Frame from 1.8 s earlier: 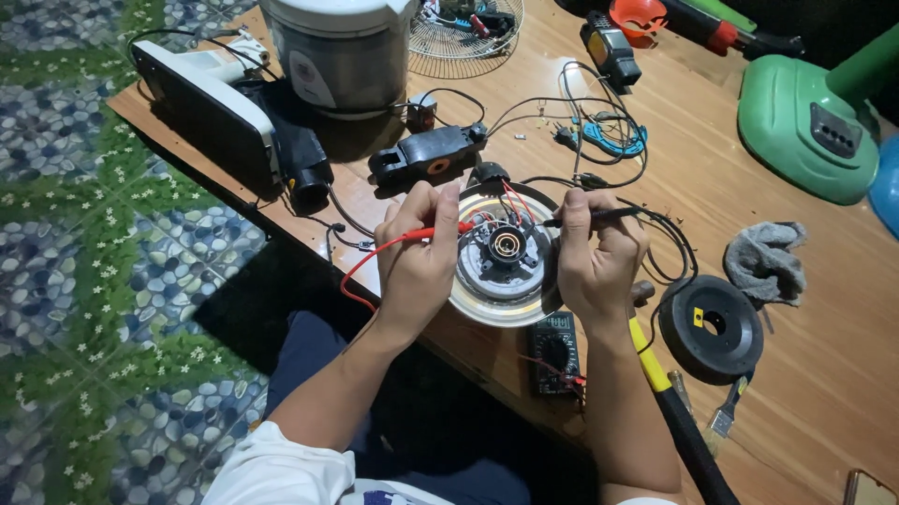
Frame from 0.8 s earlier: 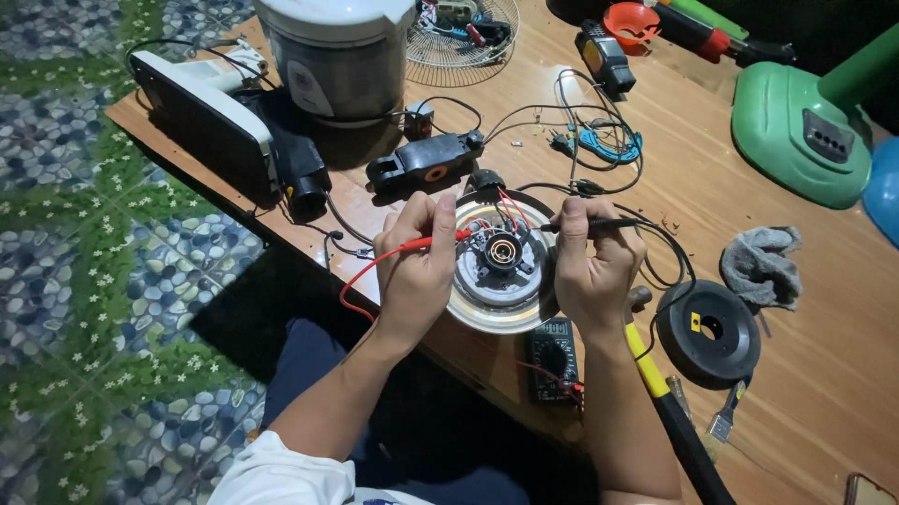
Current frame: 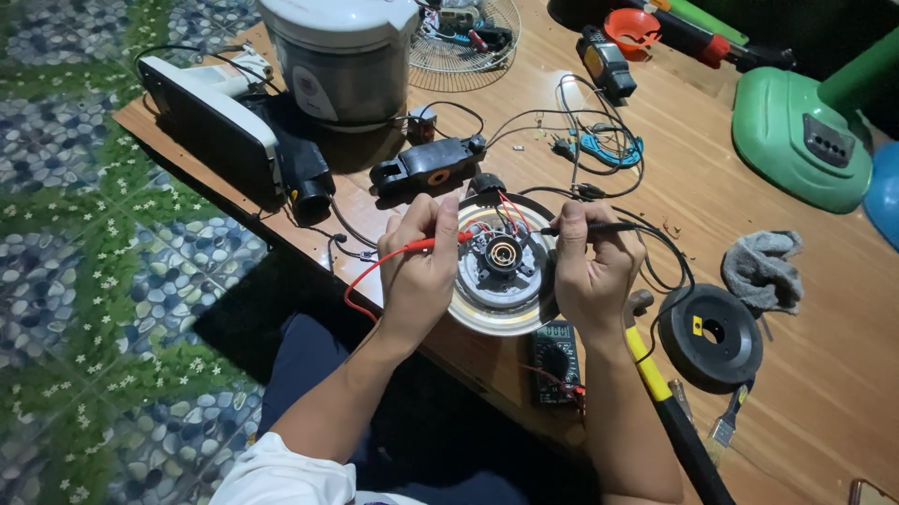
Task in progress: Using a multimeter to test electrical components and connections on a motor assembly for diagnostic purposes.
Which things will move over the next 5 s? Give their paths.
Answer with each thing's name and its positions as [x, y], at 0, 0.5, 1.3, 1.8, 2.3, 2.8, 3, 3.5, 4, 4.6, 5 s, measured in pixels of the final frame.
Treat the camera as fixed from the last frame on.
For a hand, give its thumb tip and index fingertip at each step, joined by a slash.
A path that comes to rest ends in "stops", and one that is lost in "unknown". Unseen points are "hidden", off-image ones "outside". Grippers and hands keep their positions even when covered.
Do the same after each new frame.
red multimeter probe: [428, 244] [427, 243] [426, 238] [430, 252] [435, 263] [429, 267] stops
black multimeter probe: [594, 229] [596, 228] [593, 227] [592, 236] [592, 247] [586, 250] stops
left hand: [456, 200]/[456, 232] [457, 198]/[459, 230] [453, 196]/[455, 229] [452, 213]/[459, 241] [455, 228]/[464, 250] [451, 231]/[455, 259] stops
right hand: [575, 201]/[551, 226] [577, 201]/[553, 226] [576, 202]/[551, 225] [571, 212]/[547, 237] [574, 224]/[550, 248] [562, 226]/[544, 247] [563, 226]/[544, 249] [564, 225]/[545, 244] [570, 226]/[546, 246] [567, 224]/[547, 244] [562, 225]/[544, 244]

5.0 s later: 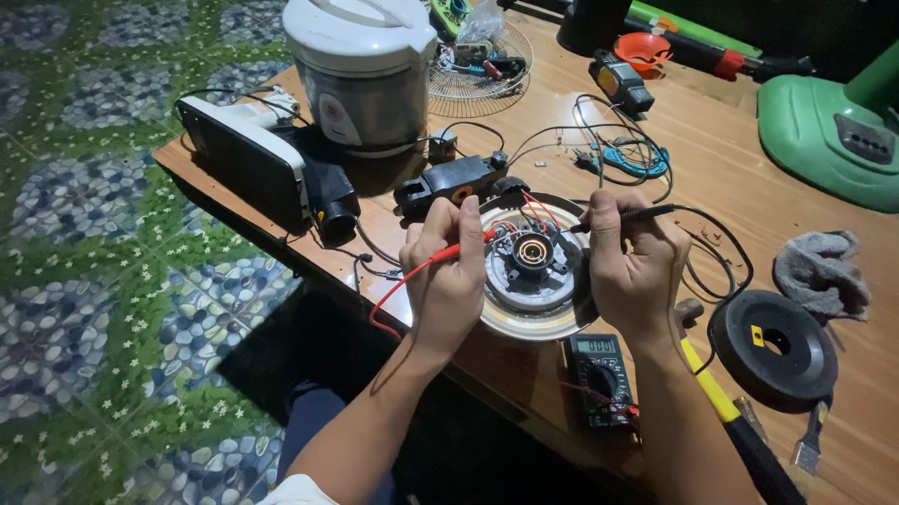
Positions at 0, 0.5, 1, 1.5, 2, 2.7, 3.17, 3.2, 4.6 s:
left hand: [473, 204]/[480, 237] [515, 198]/[494, 239] [479, 195]/[474, 246] [485, 195]/[478, 242] [488, 204]/[476, 246] [475, 204]/[469, 246] stops

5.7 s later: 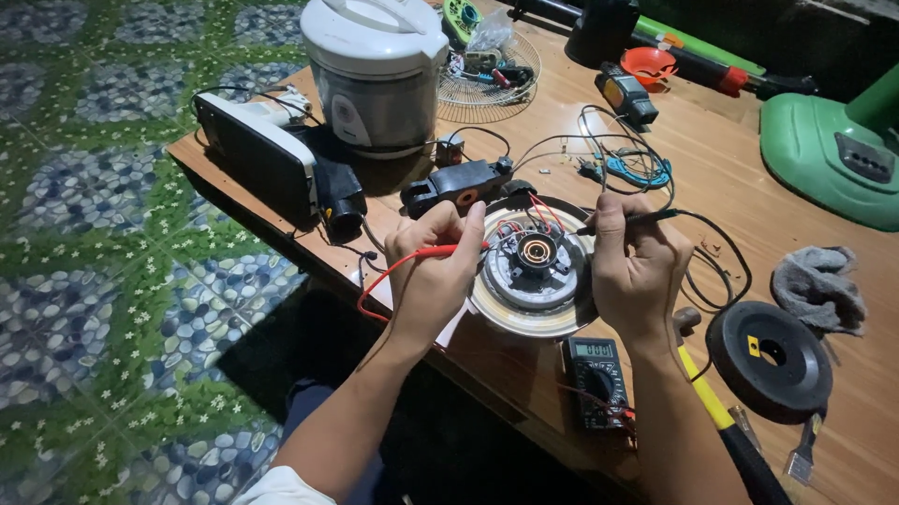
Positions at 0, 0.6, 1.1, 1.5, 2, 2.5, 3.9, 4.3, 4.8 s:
red multimeter probe: [445, 250] [445, 252] [447, 252] [449, 255] [446, 256] [445, 228] [463, 210] [470, 209] [483, 197]
black multimeter probe: [632, 220] [630, 219] [629, 220] [630, 220] [632, 218] [635, 218] [612, 218] stops
left hand: [484, 207]/[474, 252] [486, 211]/[478, 253] [485, 211]/[477, 254] [482, 217]/[479, 256] [478, 219]/[473, 261] [476, 182]/[470, 233] [499, 181]/[490, 219] [499, 184]/[492, 222] [504, 188]/[497, 213]
right hand: [612, 193]/[588, 222] [610, 193]/[589, 222] [608, 193]/[589, 221] [609, 192]/[587, 220] [613, 193]/[590, 220] [617, 190]/[594, 220] [579, 197]/[573, 213] stops

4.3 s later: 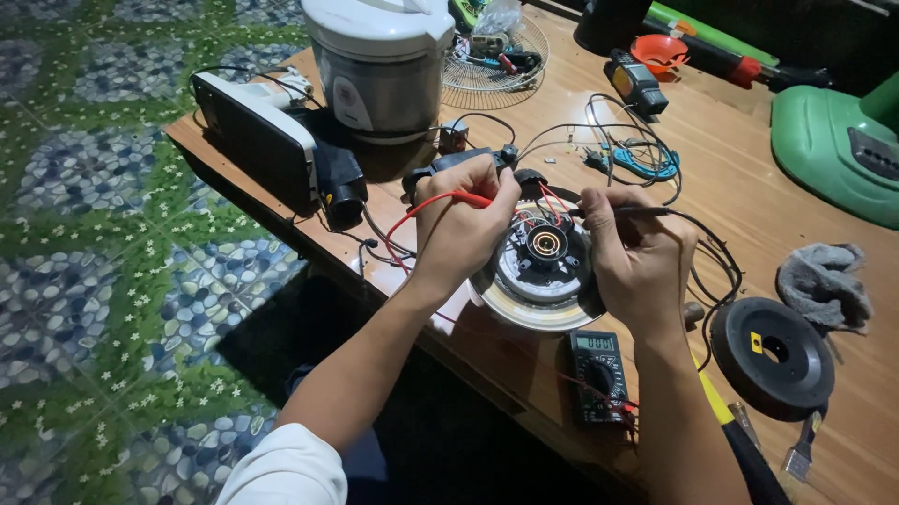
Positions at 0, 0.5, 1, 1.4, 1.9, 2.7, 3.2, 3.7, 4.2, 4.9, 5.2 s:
red multimeter probe: [476, 199] [489, 187] stops

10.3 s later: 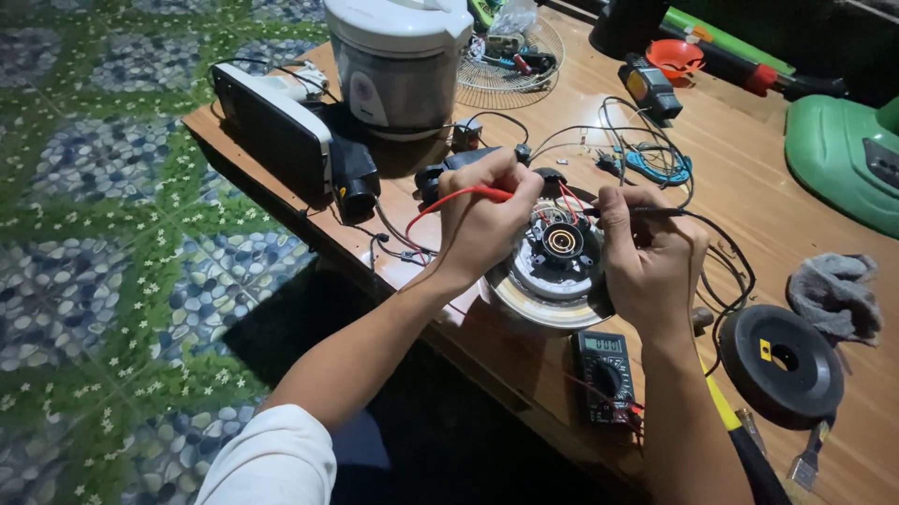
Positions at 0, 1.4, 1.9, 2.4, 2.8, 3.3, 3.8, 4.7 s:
red multimeter probe: [493, 192] [489, 195] [496, 193] [493, 198] [502, 198] [483, 181] [493, 173] [488, 166]
black multimeter probe: [636, 212] [642, 210] [641, 209] [639, 211] [644, 209] [648, 200] [654, 183] [676, 183]
left hand: [531, 171]/[519, 203] [530, 167]/[522, 203] [535, 176]/[519, 209] [529, 178]/[518, 210] [536, 175]/[523, 210] [523, 161]/[508, 196] [533, 142]/[521, 177] [530, 138]/[523, 172]
right hand: [608, 189]/[597, 204] [617, 184]/[601, 205] [614, 183]/[601, 205] [610, 184]/[599, 207] [614, 181]/[603, 204] [617, 170]/[602, 194] [621, 158]/[605, 181] [643, 157]/[621, 181]

